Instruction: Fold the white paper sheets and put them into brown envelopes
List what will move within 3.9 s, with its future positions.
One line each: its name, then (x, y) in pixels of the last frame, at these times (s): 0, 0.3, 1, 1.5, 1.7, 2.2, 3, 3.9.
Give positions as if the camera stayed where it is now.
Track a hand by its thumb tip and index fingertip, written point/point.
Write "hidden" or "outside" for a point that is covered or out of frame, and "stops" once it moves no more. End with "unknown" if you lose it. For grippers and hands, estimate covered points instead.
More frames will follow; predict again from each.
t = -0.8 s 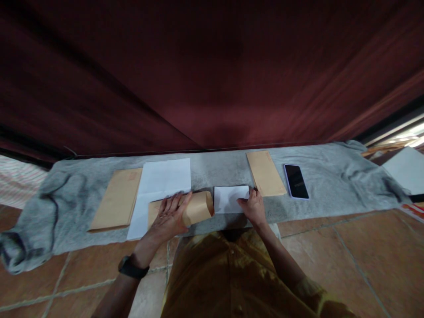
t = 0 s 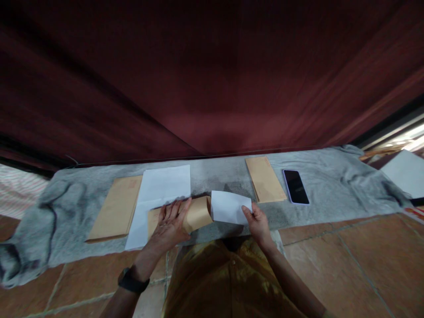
folded white paper: (231, 208) (229, 209) (228, 205) (225, 205) (222, 207) (223, 209) (225, 210) hidden
brown envelope: (181, 218) (181, 218) (182, 218) (181, 217) (182, 218) (186, 217) (196, 216) (205, 204)
left hand: (184, 232)/(189, 200) (184, 234)/(189, 201) (185, 234)/(189, 201) (185, 234)/(190, 201) (187, 236)/(191, 201) (191, 233)/(196, 200) (198, 234)/(205, 201) (202, 220)/(218, 193)
right hand: (243, 208)/(241, 204) (241, 206)/(237, 208) (238, 198)/(240, 204) (234, 200)/(234, 204) (230, 204)/(228, 207) (236, 208)/(237, 215) (227, 217)/(229, 226) (232, 215)/(231, 221)

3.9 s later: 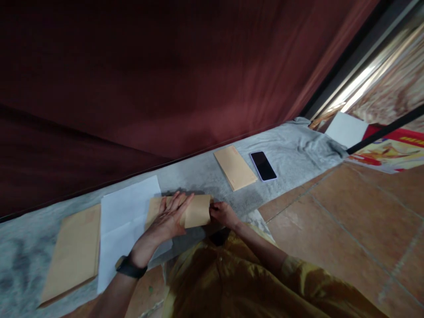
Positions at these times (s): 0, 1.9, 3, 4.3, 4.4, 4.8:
brown envelope: (180, 212) (185, 207) (207, 183) (198, 194) stops
left hand: (182, 228)/(191, 196) (192, 223)/(201, 210) (185, 218)/(196, 200) (198, 223)/(202, 217) (198, 221)/(201, 217) (200, 227)/(204, 217)
right hand: (211, 213)/(211, 219) (211, 208)/(211, 217) (220, 197)/(226, 201) (219, 213)/(217, 215) stops

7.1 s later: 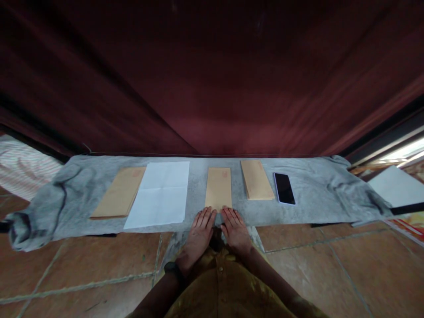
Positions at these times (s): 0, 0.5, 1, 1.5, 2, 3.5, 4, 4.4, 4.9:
left hand: (209, 228)/(216, 213) (212, 229)/(216, 213) (214, 228)/(216, 213) (211, 230)/(213, 214) (224, 224)/(222, 206) (207, 215)/(209, 210) (207, 209)/(205, 208) (212, 207)/(207, 213) (214, 206)/(208, 212)
right hand: (223, 226)/(221, 212) (228, 212)/(228, 200) (228, 209)/(226, 197) (217, 228)/(216, 212) (226, 228)/(220, 213) (224, 227)/(221, 211) (225, 225)/(221, 211) (224, 224)/(221, 211) (218, 219)/(215, 206)

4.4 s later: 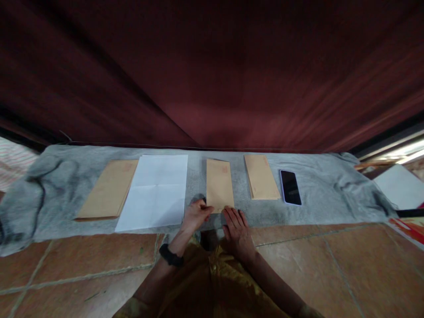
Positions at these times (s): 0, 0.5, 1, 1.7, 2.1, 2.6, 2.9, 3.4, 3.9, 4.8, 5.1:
left hand: (213, 208)/(208, 214) (216, 208)/(209, 213) (213, 221)/(217, 210) (216, 233)/(221, 216) (218, 234)/(221, 216) (218, 233)/(218, 214) (213, 231)/(217, 215) (216, 232)/(213, 214) (215, 231)/(212, 213) stops
right hand: (227, 226)/(223, 212) (221, 220)/(217, 207) (221, 227)/(214, 211) (224, 232)/(219, 214) (229, 232)/(225, 214) (235, 229)/(233, 212) (217, 231)/(215, 213) (230, 228)/(228, 212) (233, 230)/(229, 212) (226, 229)/(223, 212) (229, 228)/(225, 212)

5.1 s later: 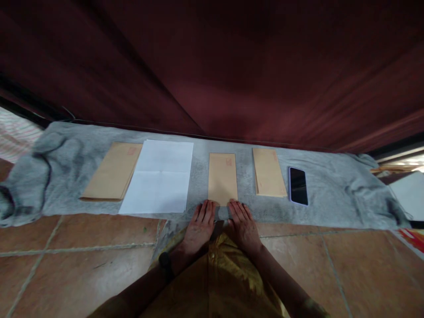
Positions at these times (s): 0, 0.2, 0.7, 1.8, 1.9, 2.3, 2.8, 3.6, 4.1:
left hand: (214, 221)/(215, 206) (213, 222)/(216, 205) (212, 221)/(216, 205) (212, 220)/(215, 205) (211, 220)/(215, 204) (211, 220)/(216, 203) (212, 219)/(216, 203) (210, 221)/(214, 204) (229, 198)/(223, 180)
right hand: (231, 221)/(229, 204) (231, 221)/(230, 204) (233, 222)/(232, 205) (220, 184)/(218, 173) (219, 179)/(218, 169) (220, 167)/(220, 158) (226, 190)/(225, 178) (221, 221)/(219, 205) (222, 221)/(218, 208)

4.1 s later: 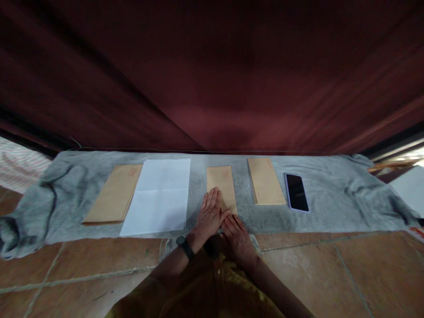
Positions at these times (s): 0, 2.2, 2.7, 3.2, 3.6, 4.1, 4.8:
left hand: (228, 211)/(221, 193) (223, 218)/(221, 217) (219, 218)/(212, 214) (212, 218)/(209, 210) (222, 237)/(223, 220) (218, 239)/(217, 220) (222, 238)/(220, 220)
right hand: (223, 235)/(219, 222) (231, 215)/(231, 214) (236, 230)/(231, 225) (227, 235)/(223, 218) (228, 235)/(223, 218) (234, 235)/(230, 218) (216, 227)/(211, 212)

